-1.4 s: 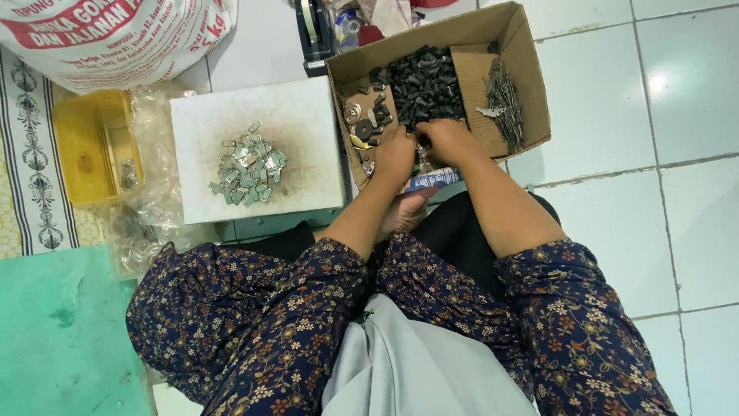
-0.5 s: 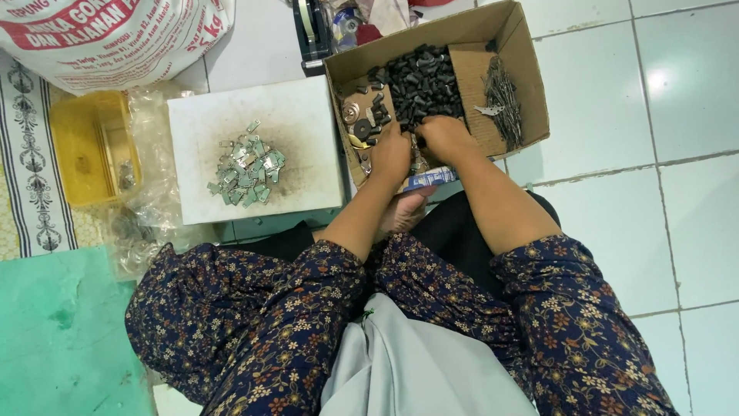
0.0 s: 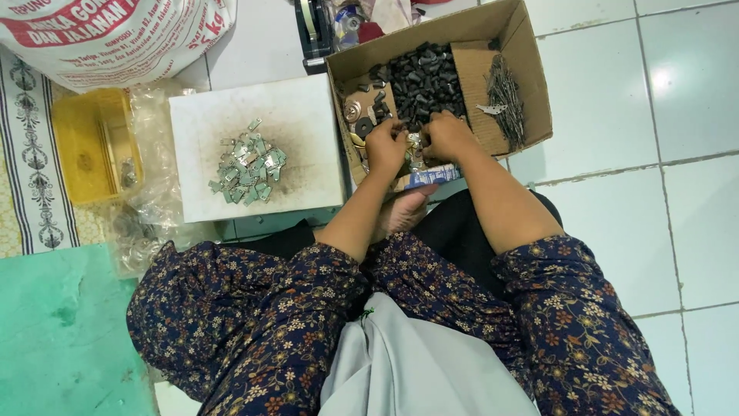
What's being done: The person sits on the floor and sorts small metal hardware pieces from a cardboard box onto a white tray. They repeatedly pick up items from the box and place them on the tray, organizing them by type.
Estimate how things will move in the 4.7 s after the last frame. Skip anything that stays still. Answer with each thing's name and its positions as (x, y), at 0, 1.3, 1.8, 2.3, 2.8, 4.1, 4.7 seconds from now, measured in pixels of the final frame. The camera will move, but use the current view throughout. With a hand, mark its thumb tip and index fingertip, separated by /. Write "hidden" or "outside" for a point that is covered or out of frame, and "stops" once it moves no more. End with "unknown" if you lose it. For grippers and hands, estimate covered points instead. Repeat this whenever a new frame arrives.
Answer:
bunch of small flat metal pieces: (411, 138) (394, 126) (395, 131) (399, 133) (395, 136) (193, 174) hidden
left hand: (402, 129)/(397, 123) (400, 125)/(392, 117) (394, 126)/(392, 117) (397, 126)/(391, 119) (390, 130)/(387, 121) (185, 166)/(190, 156) (380, 136)/(385, 126)
right hand: (423, 153)/(428, 140) (428, 142)/(427, 131) (425, 145)/(425, 129) (432, 147)/(429, 135) (434, 142)/(432, 129) (288, 139)/(278, 123) (407, 153)/(404, 141)

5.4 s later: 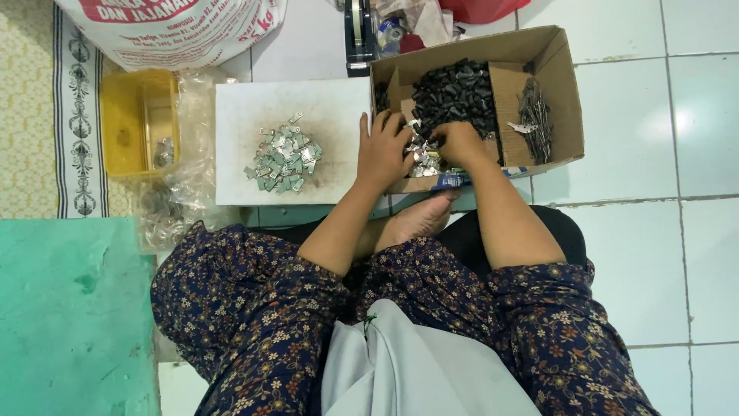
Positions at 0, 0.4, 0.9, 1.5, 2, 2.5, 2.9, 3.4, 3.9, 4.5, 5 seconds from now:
round silver metal disc: hidden hidden hidden hidden hidden hidden (423, 106) (389, 111) stops
bunch of small flat metal pieces: hidden hidden hidden hidden hidden hidden hidden hidden hidden (454, 152) (455, 137)
left hand: (411, 151)/(406, 141) (398, 150)/(400, 132) (398, 150)/(401, 135) (399, 150)/(402, 134) (398, 150)/(401, 137) (405, 152)/(405, 145) (419, 168)/(421, 148) (414, 154)/(411, 149) (441, 145)/(442, 147) (444, 148)/(446, 151) (455, 145)/(451, 141)
right hand: (444, 151)/(435, 139) (414, 161)/(403, 130) (415, 174)/(414, 144) (408, 176)/(400, 145) (424, 169)/(413, 149) (438, 137)/(433, 120) (425, 99)/(433, 86) (454, 167)/(448, 143) (450, 166)/(451, 146) (458, 159)/(459, 145) (461, 143)/(462, 134)

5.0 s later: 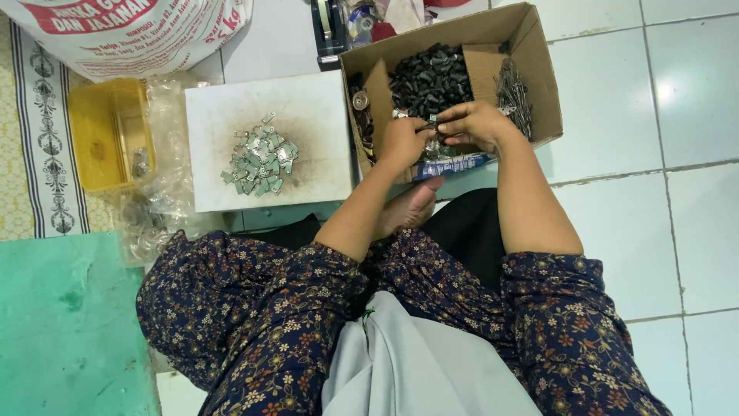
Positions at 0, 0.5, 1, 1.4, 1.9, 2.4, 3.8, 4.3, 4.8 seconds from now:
bunch of small flat metal pieces: (432, 124) (426, 126) (413, 134) (366, 154) (267, 166) hidden hidden hidden hidden
left hand: (433, 132)/(429, 128) (427, 132)/(425, 135) (424, 142)/(421, 145) (373, 157)/(370, 173) (257, 170)/(268, 172) (275, 140)/(277, 138) (433, 165)/(430, 158) (431, 153)/(427, 148) (429, 142)/(424, 138)
right hand: (438, 130)/(439, 120) (431, 115)/(433, 121) (417, 134)/(420, 129) (368, 154)/(371, 149) (271, 170)/(274, 158) (379, 119)/(376, 109) (452, 144)/(453, 151) (449, 145)/(454, 141) (447, 146)/(444, 135)

